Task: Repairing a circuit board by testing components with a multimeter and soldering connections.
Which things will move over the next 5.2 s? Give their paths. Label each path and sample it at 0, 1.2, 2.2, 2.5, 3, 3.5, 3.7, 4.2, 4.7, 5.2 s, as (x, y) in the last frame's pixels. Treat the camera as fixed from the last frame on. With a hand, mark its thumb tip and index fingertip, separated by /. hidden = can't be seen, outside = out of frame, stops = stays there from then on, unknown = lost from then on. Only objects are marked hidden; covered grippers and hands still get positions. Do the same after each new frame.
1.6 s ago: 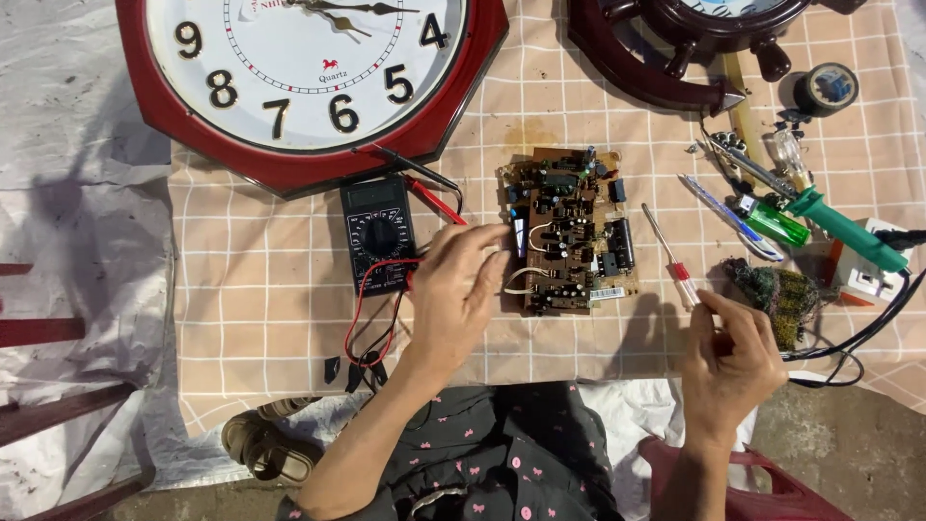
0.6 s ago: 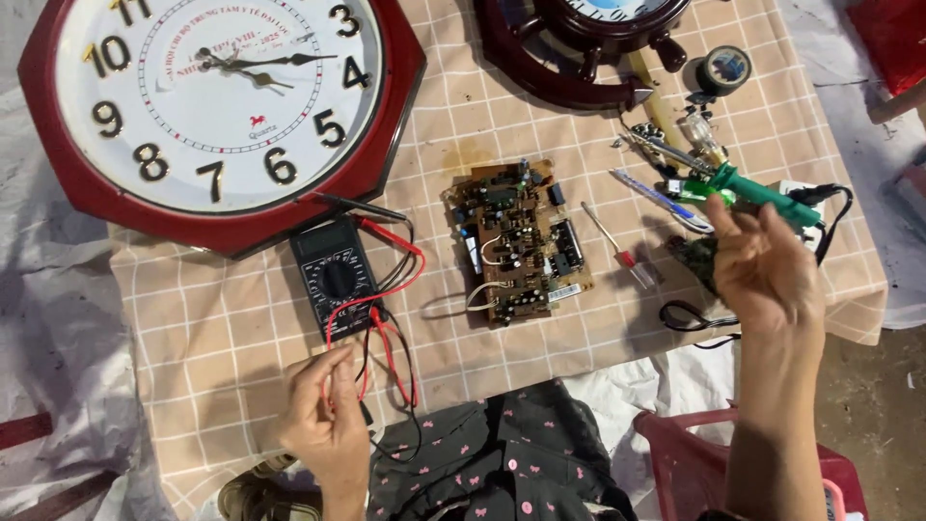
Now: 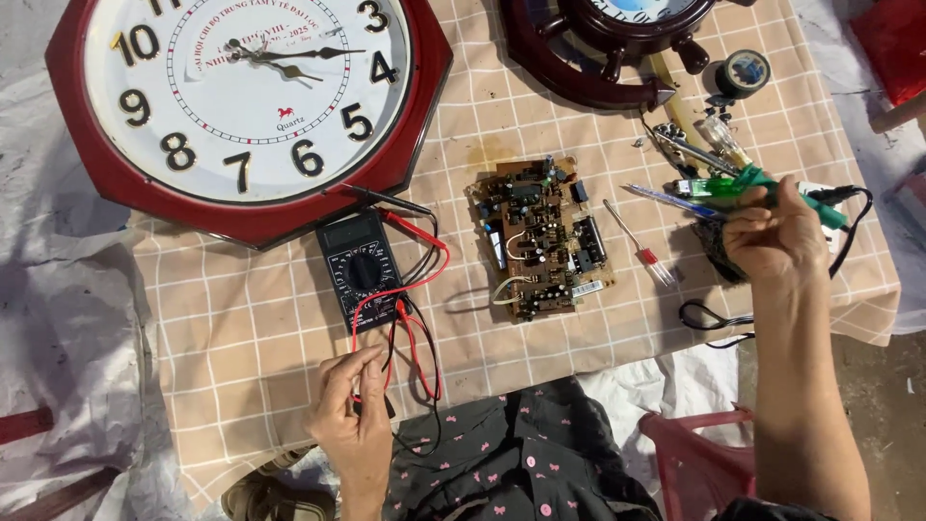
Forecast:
green soldering iron: (755, 179) (690, 237) (659, 247) (659, 248) (661, 252) (661, 254) stops
left hand: (377, 366)/(376, 349) (409, 327)/(409, 315) (499, 286)/(492, 275) (497, 286)/(492, 276) (498, 287)/(493, 277) stops
right hand: (784, 171)/(769, 183) (731, 227)/(694, 220) (697, 245)/(677, 239) (694, 245)/(675, 241) (694, 250)/(678, 245) (693, 253)/(675, 250) stops

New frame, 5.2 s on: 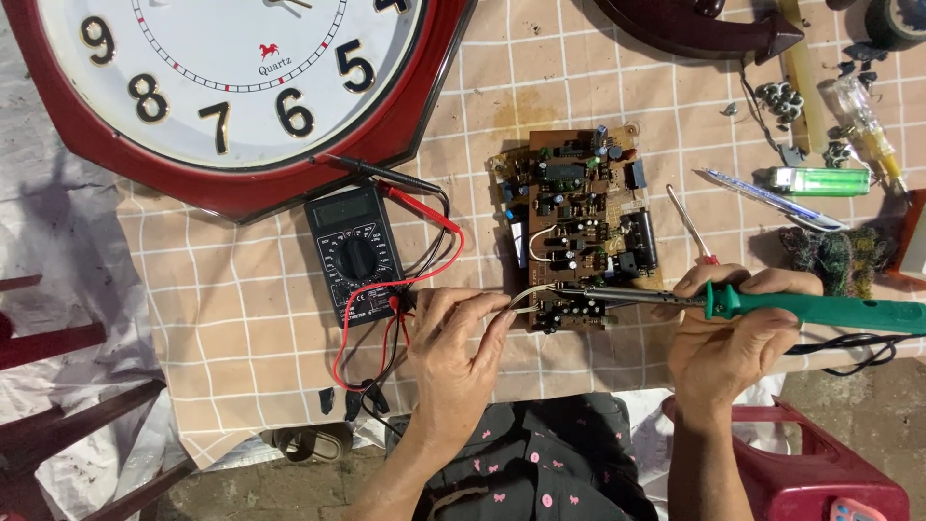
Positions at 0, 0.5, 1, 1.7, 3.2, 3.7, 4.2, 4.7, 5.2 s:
green soldering iron: (738, 302) (736, 304) (740, 296) (732, 304) (723, 299) (718, 297) outside outside (920, 151)
left hand: (512, 309)/(504, 300) (517, 318)/(505, 296) (515, 317)/(507, 296) (510, 317)/(508, 294) (511, 312)/(507, 293) (513, 311)/(511, 294) (503, 346)/(497, 321) (445, 398)/(438, 380) (423, 436)/(421, 416)
right hand: (786, 317)/(760, 292) (787, 317)/(758, 294) (793, 314)/(762, 289) (788, 314)/(751, 291) (770, 307)/(741, 286) (766, 307)/(732, 287) outside outside outside

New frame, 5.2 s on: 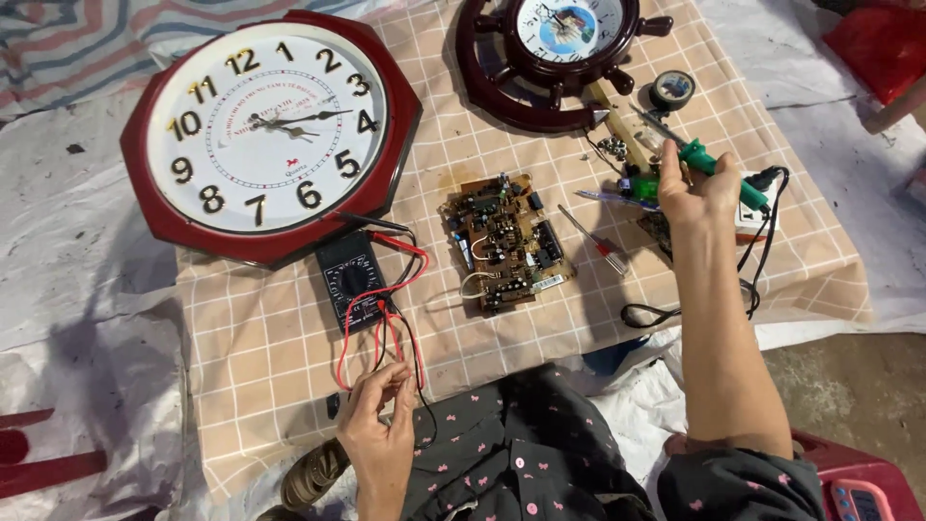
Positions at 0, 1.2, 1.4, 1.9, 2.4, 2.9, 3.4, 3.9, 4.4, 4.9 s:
dark crumpled cloth: (655, 232) (665, 236) (680, 226) (573, 268) (572, 280) (575, 278) (591, 277) (577, 262) (566, 264) (557, 263)
long brown circuit board: (498, 246) (498, 246) (498, 246) (498, 246) (500, 249) (504, 259) (484, 272) (491, 353) (491, 360) (500, 370)
left hand: (406, 381)/(403, 364) (467, 345)/(450, 312) (442, 311)/(451, 292) (455, 277)/(460, 266) (462, 261)/(462, 253) (479, 265)/(469, 246) (457, 292)/(459, 251) (454, 354)/(471, 316) (447, 358)/(470, 320) (455, 365)/(477, 328)
right hand: (729, 155)/(695, 156) (661, 234)/(664, 216) (695, 213)/(698, 208) (591, 249)/(580, 249) (589, 264)/(578, 268) (588, 263)/(579, 264) (601, 260)/(593, 250) (552, 276)/(551, 264) (540, 284)/(535, 268) (531, 282)/(527, 262)

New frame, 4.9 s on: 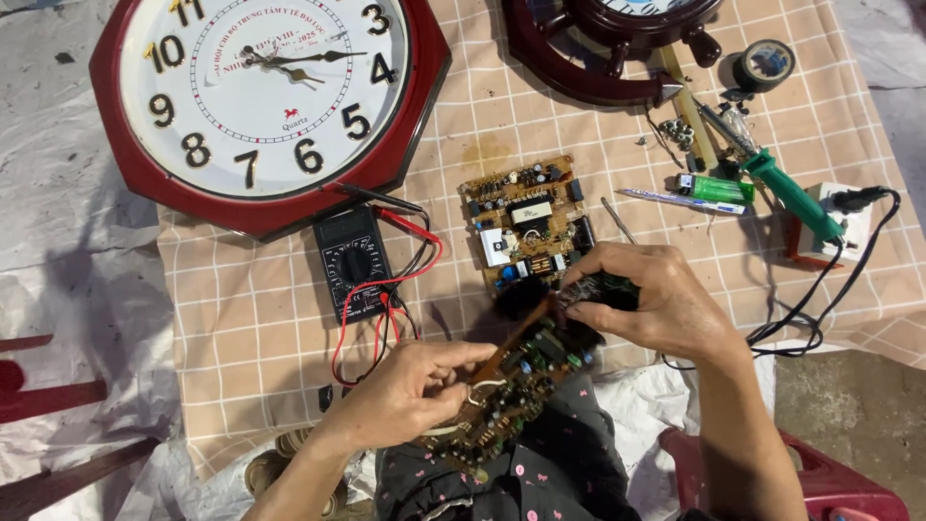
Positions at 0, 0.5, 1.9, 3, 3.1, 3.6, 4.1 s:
dark crumpled cloth: (605, 295) (599, 300) (688, 293) (684, 295) (680, 294) (673, 291) (644, 291)
long brown circuit board: (514, 385) (515, 388) (589, 285) (589, 285) (587, 285) (566, 295) (537, 294)
left hand: (465, 390)/(495, 347) (468, 391)/(498, 345) (221, 320)/(293, 295) (302, 477)/(349, 483) (317, 456)/(366, 463) (406, 303)/(435, 277) (451, 335)/(444, 348)
right hand: (568, 311)/(565, 283) (564, 317)/(553, 293) (685, 263)/(681, 260) (686, 259)/(685, 257) (686, 260)/(687, 257) (665, 261)/(674, 249) (630, 260)/(642, 251)

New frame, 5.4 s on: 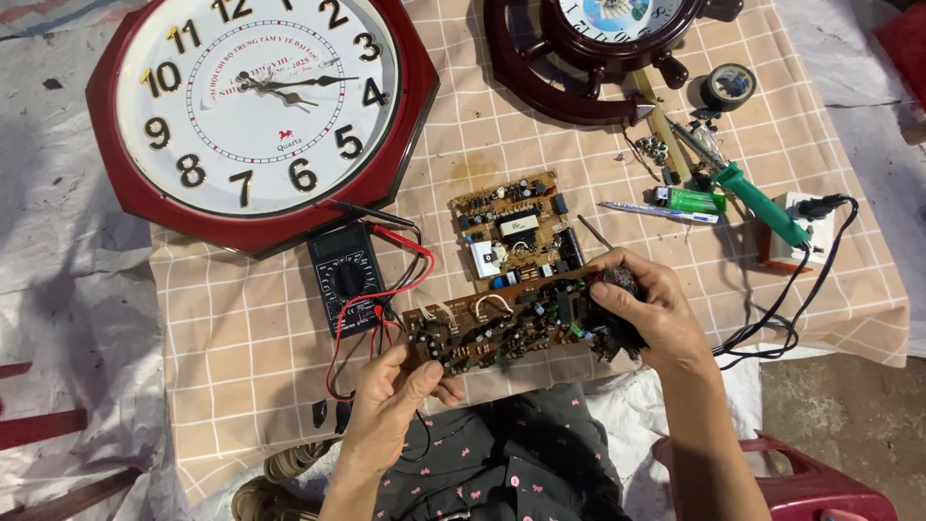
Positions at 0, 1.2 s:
dark crumpled cloth: (619, 314) (651, 316)
long brown circuit board: (509, 324) (493, 332)
left hand: (439, 366)/(437, 378) (423, 384)/(422, 393)
right hand: (593, 289)/(591, 275) (638, 294)/(632, 269)

